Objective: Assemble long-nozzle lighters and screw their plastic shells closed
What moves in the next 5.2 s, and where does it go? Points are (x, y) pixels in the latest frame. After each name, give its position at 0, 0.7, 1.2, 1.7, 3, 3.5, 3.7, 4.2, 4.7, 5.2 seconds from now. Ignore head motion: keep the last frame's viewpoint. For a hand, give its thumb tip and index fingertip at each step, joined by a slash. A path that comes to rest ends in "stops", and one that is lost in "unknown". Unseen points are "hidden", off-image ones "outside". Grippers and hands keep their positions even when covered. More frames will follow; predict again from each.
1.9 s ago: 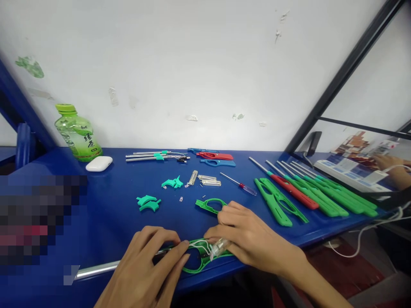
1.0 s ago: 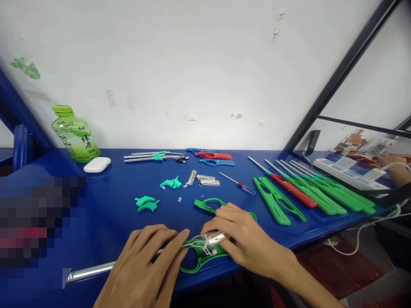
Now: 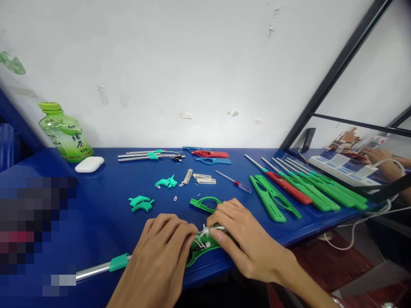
left hand: (186, 236)/(198, 236) (186, 236)/(196, 237) (187, 240)/(197, 237) (186, 241)/(197, 235) (187, 248)/(201, 240) (185, 252)/(198, 241) (184, 251)/(198, 239) (184, 256)/(199, 239) (177, 255)/(200, 242) (175, 251)/(203, 241)
right hand: (211, 232)/(209, 237) (210, 235)/(208, 237) (209, 235)/(208, 238) (209, 235)/(208, 238) (213, 238)/(207, 234) (215, 236)/(206, 230) (215, 237)/(206, 231) (215, 239)/(205, 230) (218, 238)/(204, 234) (220, 240)/(202, 234)

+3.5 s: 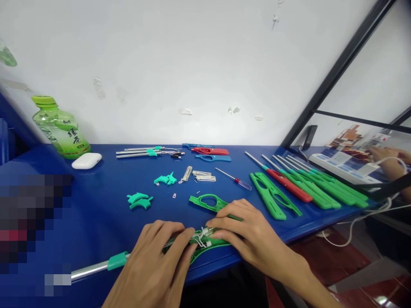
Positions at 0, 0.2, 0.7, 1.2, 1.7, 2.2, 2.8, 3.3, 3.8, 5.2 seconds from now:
clear lighter fuel tank: (213, 231) (212, 231) (212, 231) (213, 234) (212, 235) (212, 234) (204, 232) stops
teal plastic trigger: (170, 178) (170, 178) (170, 178) (170, 178) (170, 178) (170, 178) (170, 178) (170, 180) (154, 203) (182, 248)
left hand: (183, 250)/(198, 239) (183, 248)/(197, 237) (182, 254)/(198, 237) (176, 252)/(200, 239) (174, 249)/(202, 239) (175, 249)/(202, 238) (147, 224)/(157, 206) (142, 219)/(148, 203) (156, 232)/(151, 198) (163, 250)/(182, 237)
right hand: (214, 234)/(205, 228) (214, 234)/(205, 229) (215, 237)/(204, 228) (217, 236)/(203, 231) (220, 237)/(201, 231) (221, 239)/(216, 239) (208, 187)/(208, 185) (175, 185)/(171, 175) (154, 207)/(161, 206) (210, 254)/(208, 245)

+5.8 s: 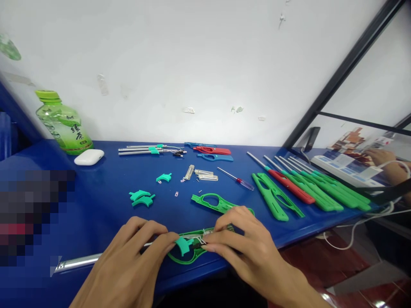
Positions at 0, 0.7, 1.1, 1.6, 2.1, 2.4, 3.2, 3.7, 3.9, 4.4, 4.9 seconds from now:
teal plastic trigger: (183, 246) (188, 245) (189, 246) (190, 248) (191, 249) (190, 246) (189, 240) stops
left hand: (153, 248)/(178, 242) (157, 245)/(179, 245) (163, 242)/(183, 245) (170, 247)/(180, 248) (167, 246)/(181, 249) (157, 246)/(188, 237) (156, 246)/(181, 233) (158, 244)/(183, 233) (157, 243)/(183, 234) (155, 243)/(183, 235) (153, 245)/(183, 235)
right hand: (209, 244)/(203, 243) (206, 240)/(203, 242) (206, 240)/(203, 243) (205, 243)/(203, 247) (203, 244)/(202, 250) (206, 243)/(203, 246) (205, 240)/(202, 239) (206, 239)/(201, 239) (206, 237)/(201, 238) (205, 241)/(202, 240) (216, 238)/(206, 229)

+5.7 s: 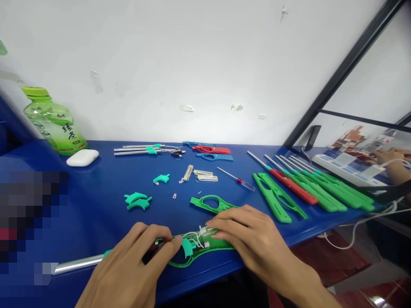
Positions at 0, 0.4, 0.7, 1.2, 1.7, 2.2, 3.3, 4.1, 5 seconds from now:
open green lighter body with metal nozzle: (196, 246) (197, 247) (197, 247) (197, 248) (198, 249) (198, 251) (185, 252) stops
right hand: (217, 233)/(207, 228) (217, 232)/(207, 227) (218, 234)/(208, 227) (219, 238)/(206, 232) (220, 244)/(203, 237) (198, 265)/(189, 245) (192, 260)/(182, 245) (193, 260)/(185, 243) (190, 261)/(182, 245)

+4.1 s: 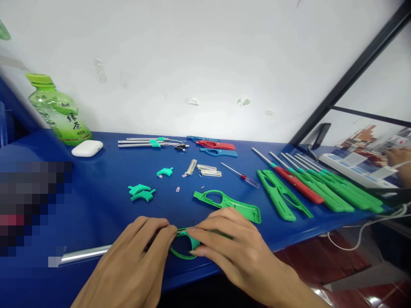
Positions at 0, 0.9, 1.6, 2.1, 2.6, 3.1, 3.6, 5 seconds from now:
open green lighter body with metal nozzle: (187, 244) (186, 244) (198, 244) (198, 244) (198, 243) (197, 244) (199, 241) (200, 242)
right hand: (195, 252)/(187, 235) (192, 253)/(184, 237) (193, 254)/(190, 235) (195, 252)/(190, 235) (198, 250)/(192, 234) (195, 253)/(192, 237) (195, 251)/(192, 236) (214, 244)/(215, 239)

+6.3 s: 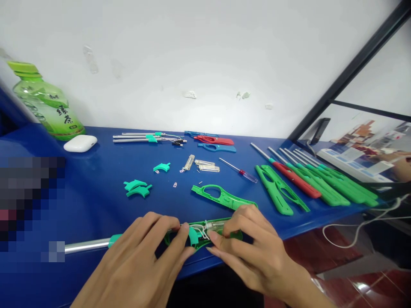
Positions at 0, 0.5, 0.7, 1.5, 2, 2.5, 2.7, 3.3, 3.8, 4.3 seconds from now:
left hand: (175, 246)/(190, 234) (177, 244)/(191, 239) (178, 242)/(190, 238) (175, 253)/(191, 243) (173, 254)/(188, 237) (148, 246)/(189, 236) (152, 242)/(192, 233) (190, 243)/(198, 242) (188, 244)/(198, 240) (182, 236)/(198, 236)
right hand: (216, 242)/(218, 250) (214, 242)/(221, 254) (212, 245)/(221, 257) (220, 244)/(213, 228) (211, 253)/(205, 230) (212, 254)/(205, 228) (213, 252)/(205, 228) (213, 250)/(210, 227) (214, 251)/(210, 228) (215, 252)/(212, 224)

